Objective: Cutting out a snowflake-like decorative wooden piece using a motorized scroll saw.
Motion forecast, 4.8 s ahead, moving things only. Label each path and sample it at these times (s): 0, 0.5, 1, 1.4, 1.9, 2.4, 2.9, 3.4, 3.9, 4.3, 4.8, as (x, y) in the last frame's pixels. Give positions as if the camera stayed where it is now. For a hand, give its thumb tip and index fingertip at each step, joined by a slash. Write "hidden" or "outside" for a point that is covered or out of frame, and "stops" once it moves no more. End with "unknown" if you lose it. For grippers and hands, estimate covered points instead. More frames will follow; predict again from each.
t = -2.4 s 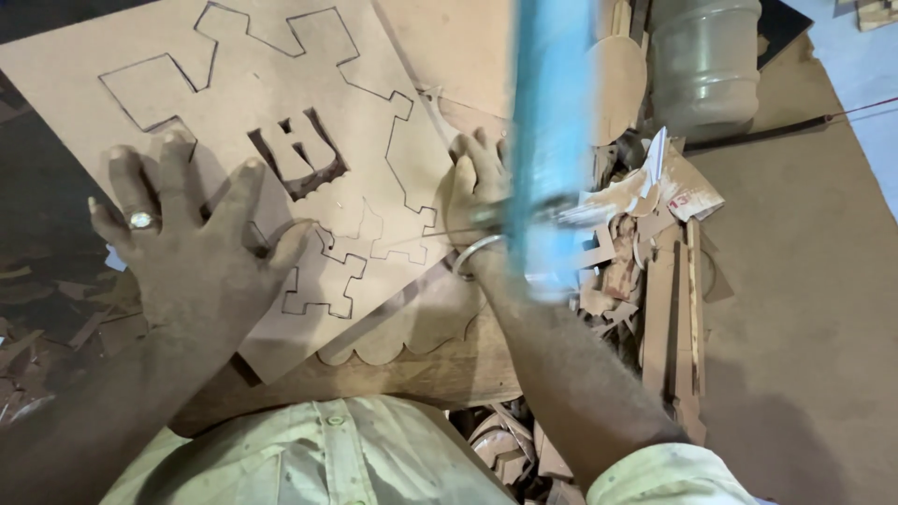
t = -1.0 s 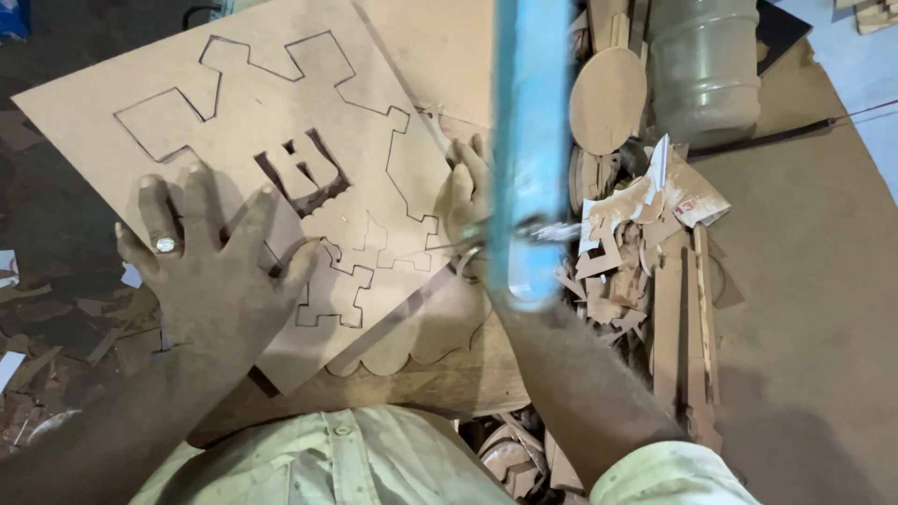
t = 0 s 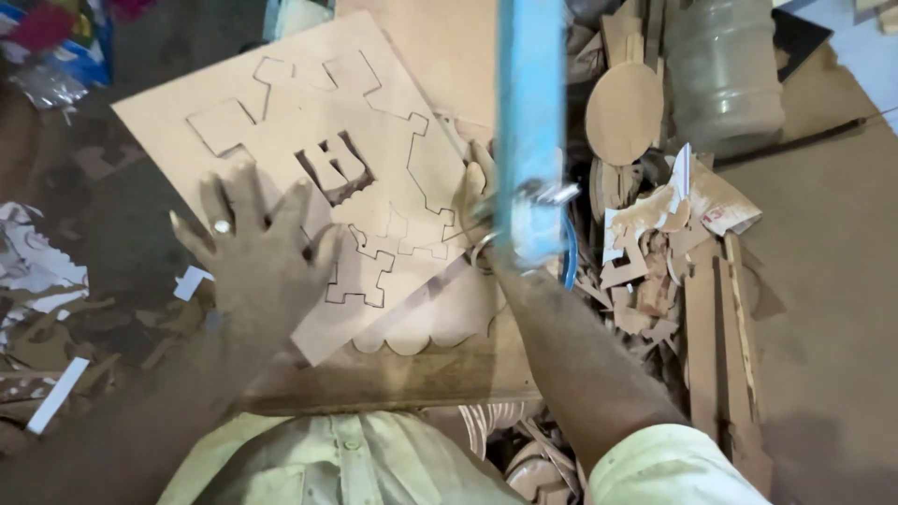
square MDF board with snowflake pattern: (334, 180) (350, 160) (398, 128) (449, 147) (468, 153) (476, 152) (476, 155) (477, 152) (475, 148) (466, 143) (448, 134)
left hand: (336, 234)/(298, 186) (409, 294)/(358, 208) (380, 233)/(372, 160) (392, 204)/(411, 147) (436, 179)/(436, 121) (453, 178)/(447, 116) (449, 171)/(447, 115) (450, 170)/(448, 112) (448, 174)/(445, 114) (449, 186)/(441, 120) (408, 213)/(418, 132)
right hand: (472, 172)/(476, 141) (480, 170)/(489, 146) (480, 200)/(484, 174) (470, 248)/(482, 226) (465, 252)/(474, 249) (474, 254)/(478, 251) (477, 254)/(479, 254) (479, 250)/(474, 252) (480, 242)/(484, 226) (472, 237)/(474, 237) (471, 225)/(473, 190)

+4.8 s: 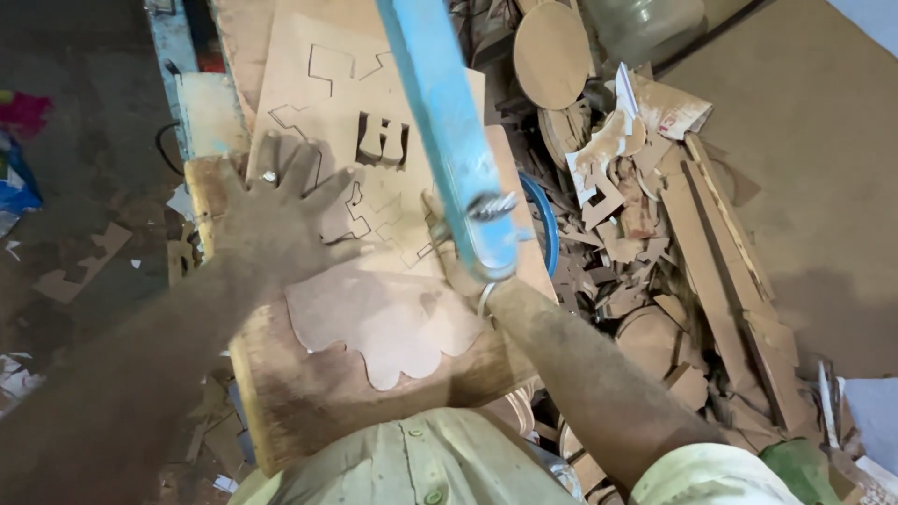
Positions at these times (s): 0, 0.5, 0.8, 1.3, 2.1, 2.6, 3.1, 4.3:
square MDF board with snowflake pattern: (380, 156) (355, 165) (322, 185) (264, 235) (249, 260) (248, 257) stops
left hand: (369, 249)/(350, 166) (351, 286)/(336, 197) (347, 325)/(330, 230) (353, 347)/(307, 276) (357, 369)/(311, 293) (350, 371)/(312, 288) stops
right hand: (437, 230)/(426, 196) (434, 218)/(420, 183) (423, 222)/(402, 177) (404, 238)/(370, 178) (365, 234)/(336, 201) (361, 236)/(330, 201) (362, 232)/(330, 199) (367, 226)/(334, 194)

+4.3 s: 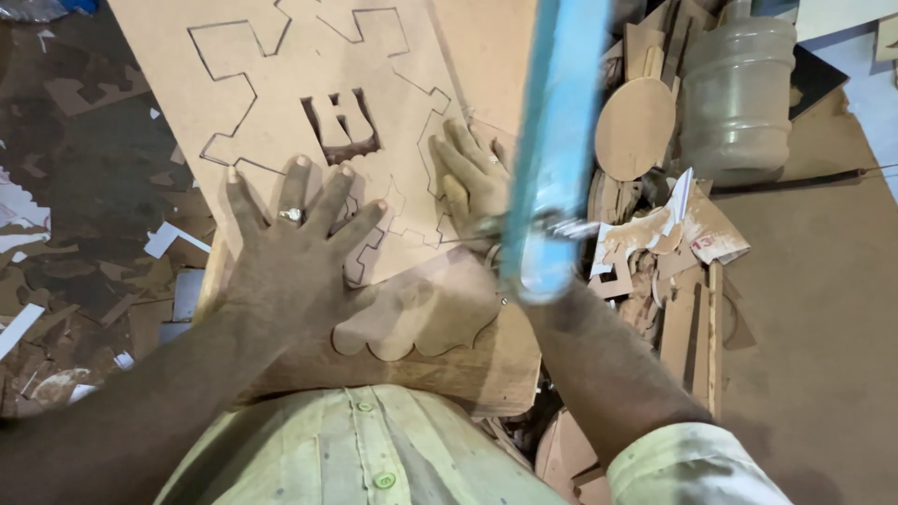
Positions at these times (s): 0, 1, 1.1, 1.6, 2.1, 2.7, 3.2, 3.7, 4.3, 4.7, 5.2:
square MDF board with snowflake pattern: (344, 140) (345, 137) (345, 136) (348, 134) (347, 133) (337, 154) (347, 155) (343, 172) (347, 198) (353, 219) (364, 251)
left hand: (381, 292)/(383, 200) (384, 291)/(385, 197) (383, 290)/(385, 196) (386, 288)/(385, 195) (396, 285)/(385, 194) (452, 196)/(461, 136) (484, 225)/(495, 133) (485, 203)/(475, 125) (471, 181)/(464, 109) (453, 180)/(434, 117) (445, 183)/(422, 109)
right hand: (454, 177)/(442, 134) (453, 176)/(440, 132) (454, 175)/(440, 132) (448, 179)/(440, 134) (449, 174)/(438, 133) (448, 182)/(434, 137) (467, 223)/(483, 191) (431, 278)/(478, 246) (448, 266)/(478, 238) (461, 262)/(481, 232) (472, 248)/(482, 220)

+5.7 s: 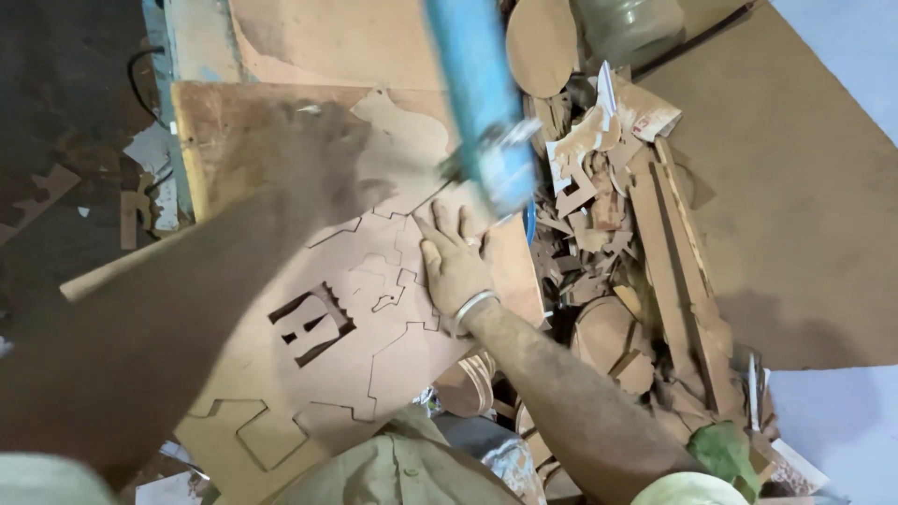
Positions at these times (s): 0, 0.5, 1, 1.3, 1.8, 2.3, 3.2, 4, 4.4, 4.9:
square MDF board with snowflake pattern: (326, 317) (338, 324) (343, 324) (344, 328) (344, 329) (342, 329) (343, 332) (351, 338) stops
left hand: (392, 190)/(353, 130) (405, 196)/(393, 155) (398, 186)/(379, 152) (394, 180)/(378, 143) (396, 177)/(373, 134) (391, 175)/(370, 130) (383, 172)/(360, 133) (373, 179)/(351, 144) (371, 180)/(342, 147) (371, 172)/(334, 134)
right hand: (423, 250)/(417, 218) (443, 284)/(444, 243) (443, 276)/(438, 240) (442, 277)/(437, 240) (445, 279)/(438, 241) (443, 279)/(438, 242) (446, 279)/(439, 244) (446, 278)/(434, 242) (446, 279)/(435, 244) (449, 266)/(433, 234)

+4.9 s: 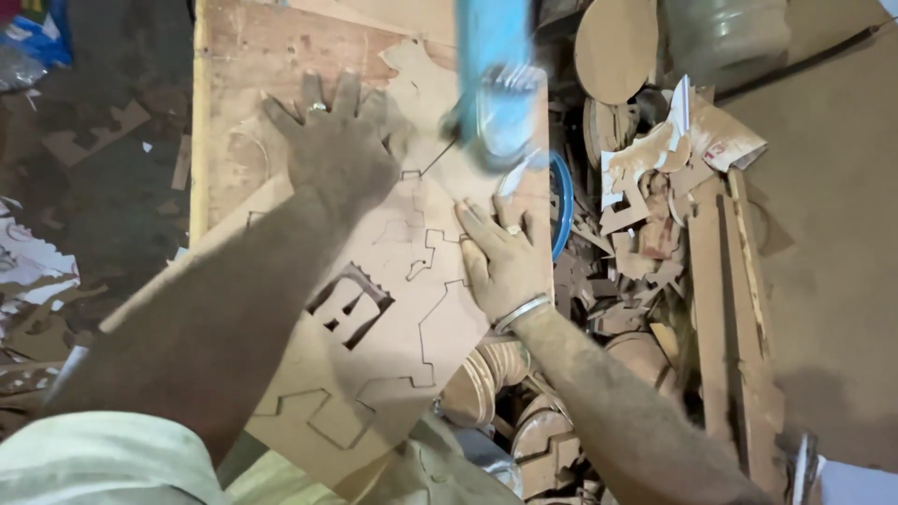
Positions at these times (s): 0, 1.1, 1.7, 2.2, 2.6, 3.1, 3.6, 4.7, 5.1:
square MDF board with snowflake pattern: (358, 296) (359, 295) (349, 288) (351, 289) (353, 290) (352, 287) (352, 287) (349, 282) (354, 276)
left hand: (406, 124)/(376, 79) (397, 123)/(371, 75) (400, 118)/(383, 74) (403, 118)/(387, 69) (401, 116)/(383, 64) (401, 114)/(386, 66) (402, 113)/(387, 65) (413, 130)/(414, 84) (416, 121)/(411, 77)

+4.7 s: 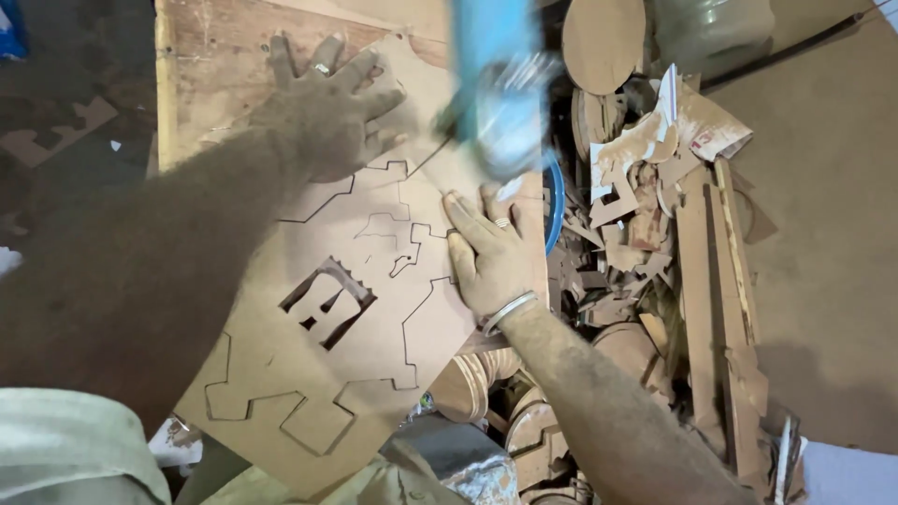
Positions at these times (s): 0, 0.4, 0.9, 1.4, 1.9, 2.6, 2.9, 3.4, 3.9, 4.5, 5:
square MDF board with snowflake pattern: (338, 290) (342, 284) (381, 300) (432, 305) (453, 288) (453, 279) (457, 273) (455, 271) (459, 269) (463, 264) (459, 260)
left hand: (399, 134)/(399, 87) (402, 125)/(396, 80) (383, 154)/(383, 104) (374, 187)/(356, 131) (370, 194)/(337, 152) (354, 194)/(335, 144) (354, 192)/(334, 146) (352, 189)/(332, 147) (352, 185)/(332, 146) (351, 182)/(333, 141) (357, 182)/(339, 137)
right hand: (454, 239)/(447, 200) (465, 238)/(460, 209) (476, 241)/(477, 204) (489, 209)/(480, 196) (439, 176)/(427, 148) (419, 150)/(404, 114) (417, 136)/(403, 103) (429, 131)/(418, 99) (444, 152)/(439, 123) (462, 206)/(462, 182) (430, 146)/(439, 123)

